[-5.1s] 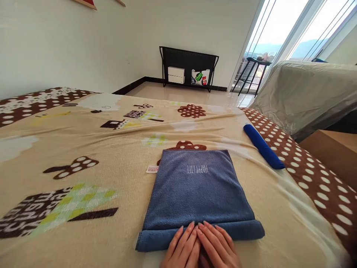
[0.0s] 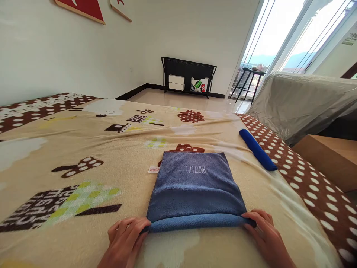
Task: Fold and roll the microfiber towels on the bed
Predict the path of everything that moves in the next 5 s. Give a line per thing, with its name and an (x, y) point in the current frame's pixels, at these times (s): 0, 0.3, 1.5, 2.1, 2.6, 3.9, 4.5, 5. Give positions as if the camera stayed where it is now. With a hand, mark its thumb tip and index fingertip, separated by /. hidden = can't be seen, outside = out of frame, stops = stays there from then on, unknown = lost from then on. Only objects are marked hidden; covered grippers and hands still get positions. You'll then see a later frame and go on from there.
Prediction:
gray-blue HAPPY LIFE towel: (196, 191) (196, 201) (197, 195) (196, 196) (196, 196) (196, 193) (194, 201) (194, 198)
left hand: (144, 233)/(149, 225) (141, 236)/(147, 225) (153, 222)/(159, 206) (209, 239)/(212, 217) (184, 215)/(182, 197) (144, 228)/(156, 218) (158, 225)/(168, 210) (174, 222)/(180, 205)
right hand: (246, 226)/(244, 218) (247, 229)/(243, 221) (240, 218)/(235, 205) (237, 190)/(240, 195) (228, 212)/(224, 196) (246, 221)/(237, 212) (236, 225)/(225, 210) (221, 218)/(215, 202)

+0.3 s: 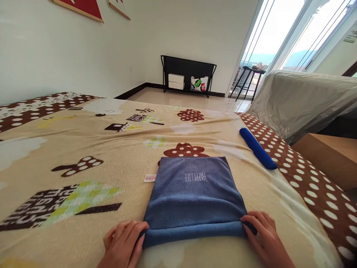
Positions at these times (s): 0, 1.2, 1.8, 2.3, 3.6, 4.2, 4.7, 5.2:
gray-blue HAPPY LIFE towel: (196, 199) (196, 194) (195, 195) (196, 194) (196, 192) (194, 200) (194, 197) (194, 197)
left hand: (141, 234)/(146, 223) (153, 221)/(159, 205) (208, 237)/(211, 215) (184, 214)/(182, 196) (143, 227)/(156, 217) (158, 224)/(168, 208) (173, 220)/(179, 204) (157, 221)/(164, 201)
right hand: (247, 227)/(243, 219) (240, 216)/(235, 204) (237, 188)/(240, 194) (228, 210)/(224, 195) (245, 219)/(237, 210) (235, 223)/(224, 208) (220, 216)/(214, 200) (234, 212)/(228, 197)

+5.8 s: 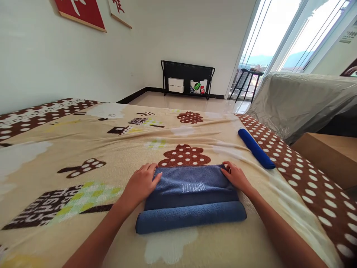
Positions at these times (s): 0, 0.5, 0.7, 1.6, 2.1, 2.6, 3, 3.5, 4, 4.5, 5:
gray-blue HAPPY LIFE towel: (192, 199) (191, 198) (192, 197) (191, 196) (192, 197) (192, 196) (192, 192) (191, 207) (190, 205) (190, 204) (189, 201)
left hand: (161, 175)/(160, 172) (160, 171)/(160, 171) (160, 167)/(159, 168) (159, 165)/(160, 162) (166, 180)/(171, 168) (150, 219)/(166, 203) (156, 221)/(169, 208) (147, 233)/(158, 230) (179, 227)/(184, 208) (184, 218)/(189, 200) (182, 200)/(183, 184)
right hand: (223, 169)/(222, 166) (222, 165)/(221, 165) (223, 164)/(222, 163) (224, 163)/(222, 158) (219, 172)/(213, 164) (236, 204)/(225, 193) (232, 214)/(221, 207) (233, 221)/(227, 225) (217, 220)/(206, 205) (202, 217)/(196, 201) (195, 203)/(191, 187)

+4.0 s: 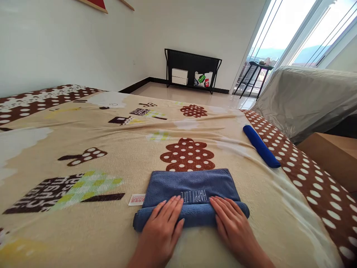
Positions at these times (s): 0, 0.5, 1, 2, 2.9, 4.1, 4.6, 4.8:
gray-blue HAPPY LIFE towel: (192, 199) (192, 198) (191, 195) (192, 193) (188, 205) (189, 188) (190, 186) (193, 193)
left hand: (181, 220)/(187, 202) (186, 212)/(191, 195) (184, 194)/(186, 178) (151, 214)/(162, 206) (157, 230)/(169, 209) (165, 200)/(170, 182) (159, 192)/(161, 181) (153, 196)/(159, 188)
right hand: (220, 216)/(209, 201) (205, 212)/(199, 196) (197, 198)/(194, 181) (234, 208)/(225, 201) (233, 217)/(223, 199) (221, 196)/(215, 179) (223, 190)/(215, 178) (232, 200)/(224, 184)

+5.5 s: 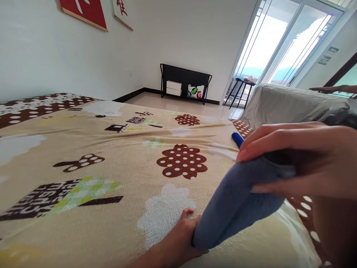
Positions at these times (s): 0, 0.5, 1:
gray-blue HAPPY LIFE towel: (241, 199) (239, 146) (238, 126)
left hand: (207, 257)/(214, 233) (194, 246)/(198, 206) (195, 226)/(197, 214)

